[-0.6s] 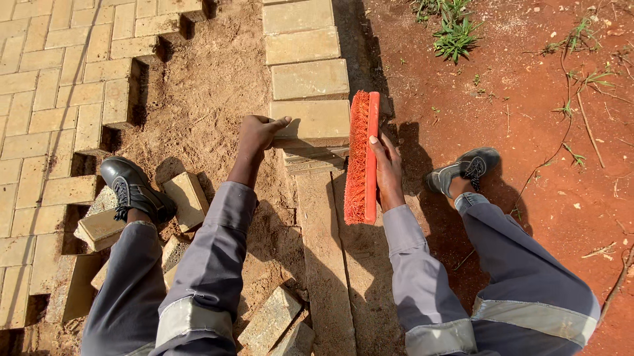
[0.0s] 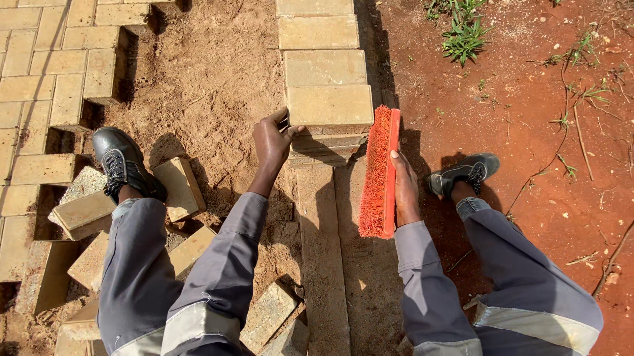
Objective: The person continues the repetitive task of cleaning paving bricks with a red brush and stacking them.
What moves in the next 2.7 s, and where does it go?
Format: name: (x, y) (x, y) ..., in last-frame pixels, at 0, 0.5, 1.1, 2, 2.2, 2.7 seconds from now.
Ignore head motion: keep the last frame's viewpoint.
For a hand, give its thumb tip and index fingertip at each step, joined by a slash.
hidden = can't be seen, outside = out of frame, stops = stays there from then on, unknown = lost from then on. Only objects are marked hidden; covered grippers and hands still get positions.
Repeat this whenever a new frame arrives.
red scrub brush: (380, 172) (390, 211) (397, 231) (404, 232) (395, 229) (365, 238)
tan paving brick: (330, 107) (328, 119) stops
tan paving brick: hidden outside (141, 350) (28, 306) (247, 249) (317, 234)
left hand: (305, 126)/(287, 109) (48, 200)/(44, 209) (190, 327)/(168, 299) (0, 272)/outside (191, 213)/(132, 198) (305, 223)/(279, 212)
right hand: (395, 153)/(397, 149) (402, 195)/(404, 195) (406, 210)/(406, 220) (422, 220)/(415, 208) (412, 215)/(404, 205) (362, 225)/(370, 210)

